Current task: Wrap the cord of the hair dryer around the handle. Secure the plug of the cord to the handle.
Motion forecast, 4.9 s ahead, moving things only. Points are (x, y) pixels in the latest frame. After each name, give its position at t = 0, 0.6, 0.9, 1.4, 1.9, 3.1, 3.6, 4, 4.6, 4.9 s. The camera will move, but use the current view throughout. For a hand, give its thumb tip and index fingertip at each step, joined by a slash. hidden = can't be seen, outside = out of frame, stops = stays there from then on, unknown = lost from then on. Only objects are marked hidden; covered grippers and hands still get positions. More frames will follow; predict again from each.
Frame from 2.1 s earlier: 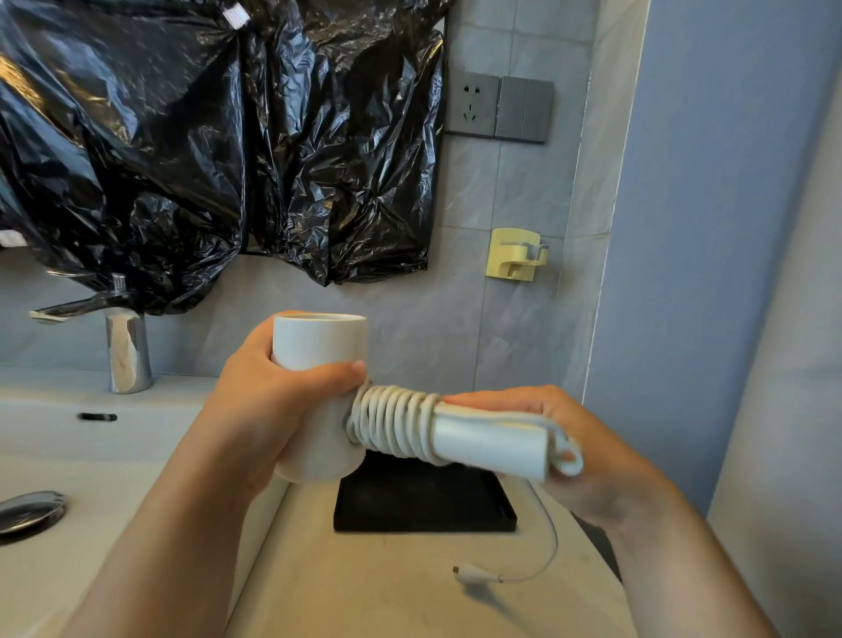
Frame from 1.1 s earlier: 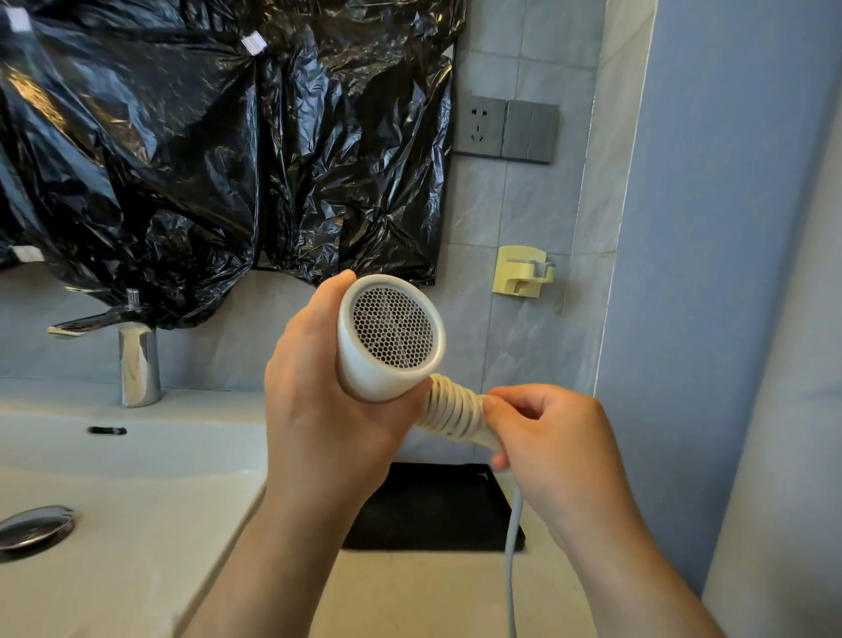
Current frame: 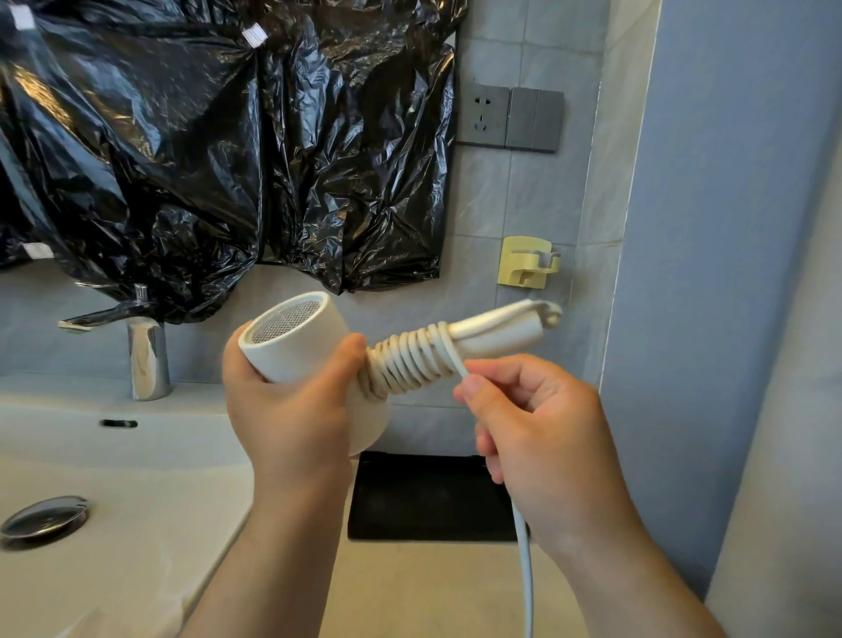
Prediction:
white corded hair dryer: (376, 368) (391, 398) (384, 459) (415, 451) (434, 396) (456, 484) (515, 633) outside outside outside
left hand: (357, 334)/(290, 320) (380, 372)/(355, 357) (392, 427)/(373, 364) (418, 414)/(392, 342) (430, 371)/(375, 282) (421, 458)/(380, 447) outside (505, 523)/(512, 499) (519, 577)/(497, 545) (505, 558)/(512, 531)
right hand: (466, 383)/(452, 379) (481, 428)/(491, 425) (479, 491)/(472, 479) (479, 448)/(470, 462) (501, 407)/(495, 419) (528, 444)/(528, 432) (534, 555)/(517, 519) (519, 596)/(490, 539) outside/(515, 583) (564, 590)/(541, 529)

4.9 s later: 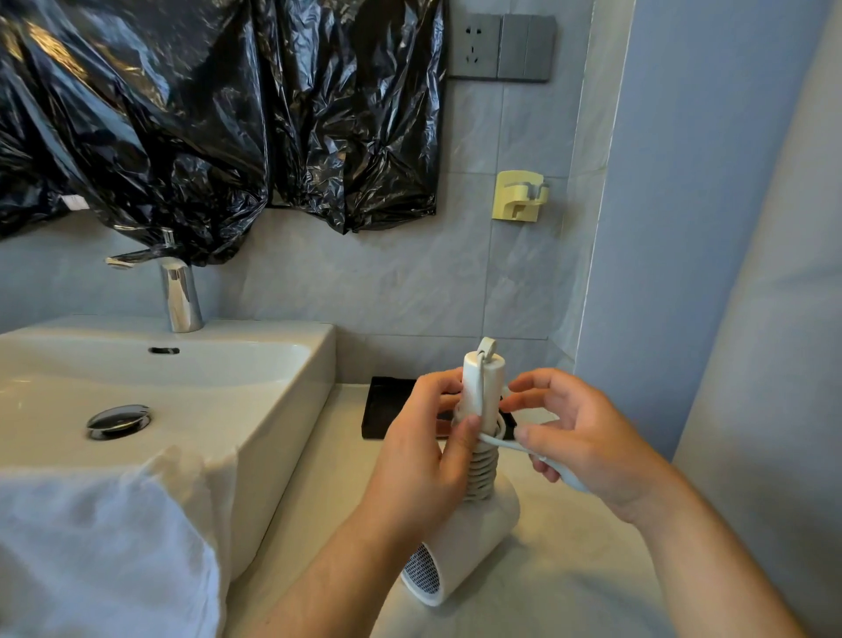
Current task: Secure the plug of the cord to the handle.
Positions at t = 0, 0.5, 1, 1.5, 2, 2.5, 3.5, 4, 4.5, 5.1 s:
white corded hair dryer: (478, 489) (504, 507) (486, 491) (475, 508) (469, 514) (456, 524) (473, 531) (491, 509) (497, 505) (491, 497)
left hand: (476, 414)/(481, 394) (512, 448)/(488, 450) (479, 429)/(460, 444) (497, 437)/(455, 461) (495, 430)/(496, 404) (485, 418)/(491, 404) (488, 419)/(496, 414) (501, 431)/(457, 444) (483, 438)/(481, 421) (447, 380)/(466, 359)
right hand: (520, 433)/(507, 397) (501, 395)/(498, 390) (514, 381)/(531, 379) (524, 392)/(527, 392) (511, 406)/(508, 395) (499, 406)/(492, 407) (505, 412)/(499, 411) (523, 392)/(516, 402) (507, 402)/(512, 380) (503, 399)/(509, 384)

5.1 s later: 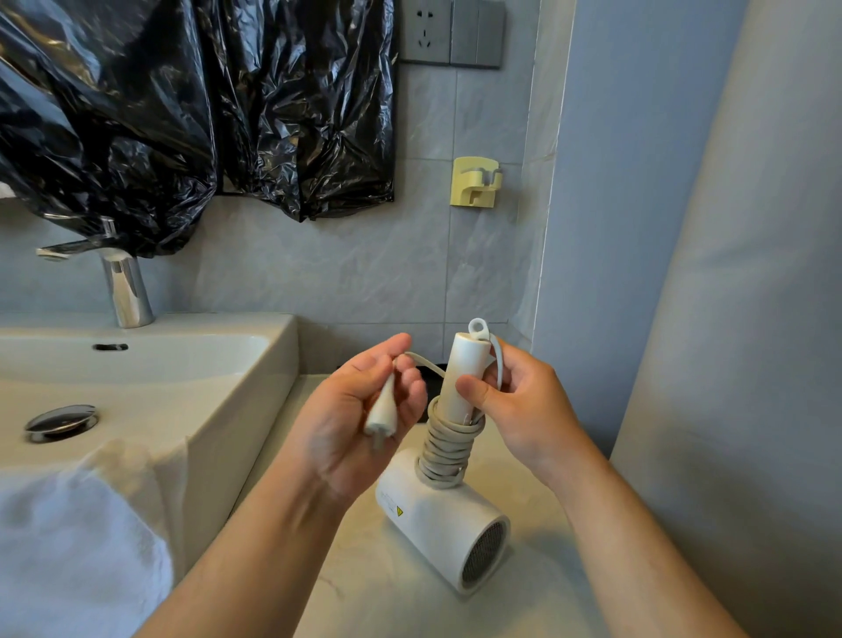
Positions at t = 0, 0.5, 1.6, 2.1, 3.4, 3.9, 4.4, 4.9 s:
white corded hair dryer: (443, 471) (434, 473) (431, 488) (429, 489) (412, 477) (418, 477) stops
left hand: (400, 362)/(417, 341) (422, 374)/(403, 364) (446, 398)/(435, 394) (437, 399)/(414, 404) (447, 422)/(448, 385) (452, 417)/(448, 389) (443, 399)/(443, 380) (446, 398)/(444, 388)
right hand: (455, 378)/(460, 363) (494, 391)/(467, 378) (460, 380)/(447, 378) (451, 393)/(438, 380) (440, 401)/(427, 391) (437, 405)/(436, 390) (443, 402)/(431, 382) (445, 403)/(452, 392)

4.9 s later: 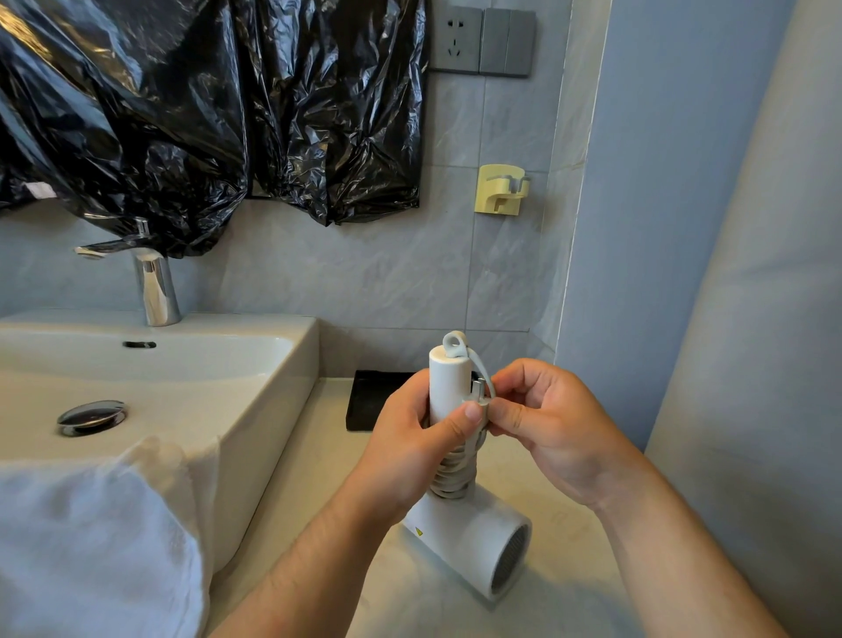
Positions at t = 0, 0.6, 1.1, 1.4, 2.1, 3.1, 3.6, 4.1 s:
white corded hair dryer: (453, 484) (451, 483) (455, 480) (455, 476) (456, 475) (450, 476) (470, 490) (468, 489)
left hand: (480, 406)/(475, 395) (477, 405)/(471, 395) (477, 399)/(472, 392) (470, 401)/(470, 381) (472, 402)/(472, 380) (458, 376)/(480, 369) (508, 424)/(492, 385) (504, 421)/(494, 385)
right hand: (480, 410)/(487, 399) (481, 400)/(483, 396) (487, 395)/(482, 392) (484, 398)/(485, 386) (473, 401)/(482, 385) (485, 385)/(482, 375) (488, 387)/(491, 392) (489, 386)/(497, 393)

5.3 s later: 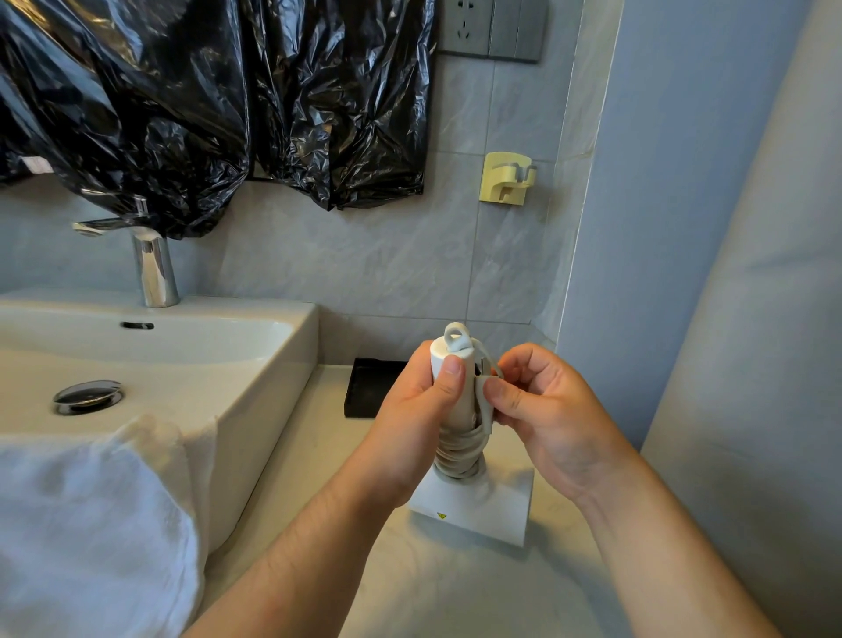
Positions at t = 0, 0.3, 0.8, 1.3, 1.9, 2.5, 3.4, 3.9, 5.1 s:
white corded hair dryer: (460, 464) (464, 468) (454, 467) (451, 462) (418, 468) (432, 484) (426, 492) (424, 490) (417, 427)
left hand: (460, 350)/(472, 365) (474, 360)/(479, 371) (465, 361)/(474, 371) (449, 355)/(468, 369) (401, 335)/(426, 351) (425, 343)/(436, 352) (390, 338)/(411, 364) (378, 337)/(402, 364) (355, 330)/(354, 330)
right hand: (480, 387)/(492, 379) (484, 375)/(496, 375) (490, 369)/(480, 372) (516, 390)/(506, 385) (436, 408)/(434, 420) (422, 411)/(448, 457) (424, 433)/(454, 478) (427, 451)/(436, 457) (457, 407)/(421, 424)

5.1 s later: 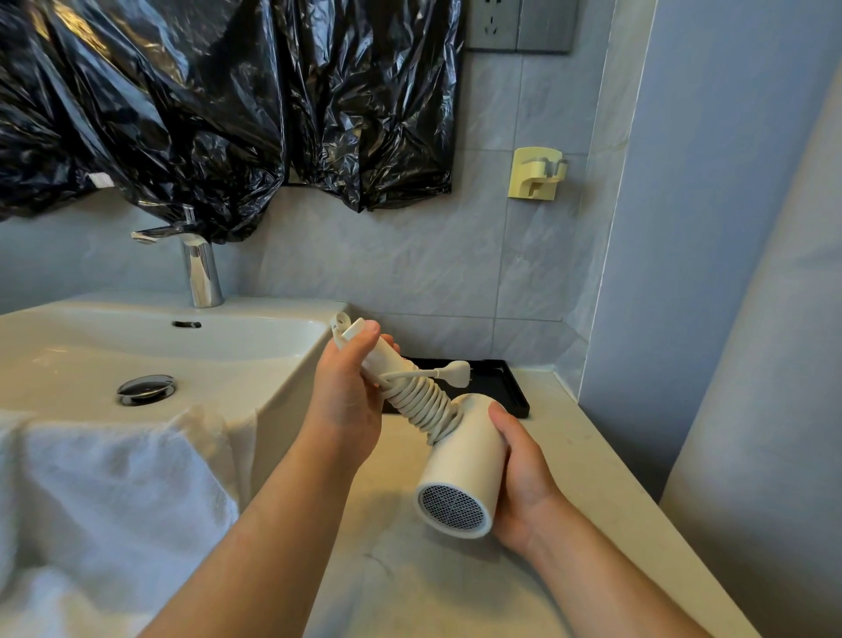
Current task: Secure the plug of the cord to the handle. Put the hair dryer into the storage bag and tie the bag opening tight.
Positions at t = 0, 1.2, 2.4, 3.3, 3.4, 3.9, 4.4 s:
white corded hair dryer: (443, 424) (434, 440) (419, 244) outside outside outside outside
left hand: (382, 329)/(382, 329) (335, 387)/(342, 384) (289, 180)/(302, 211) outside outside unknown
right hand: (483, 405)/(448, 421) (484, 414)/(451, 432) (480, 227)/(452, 266) outside outside outside outside

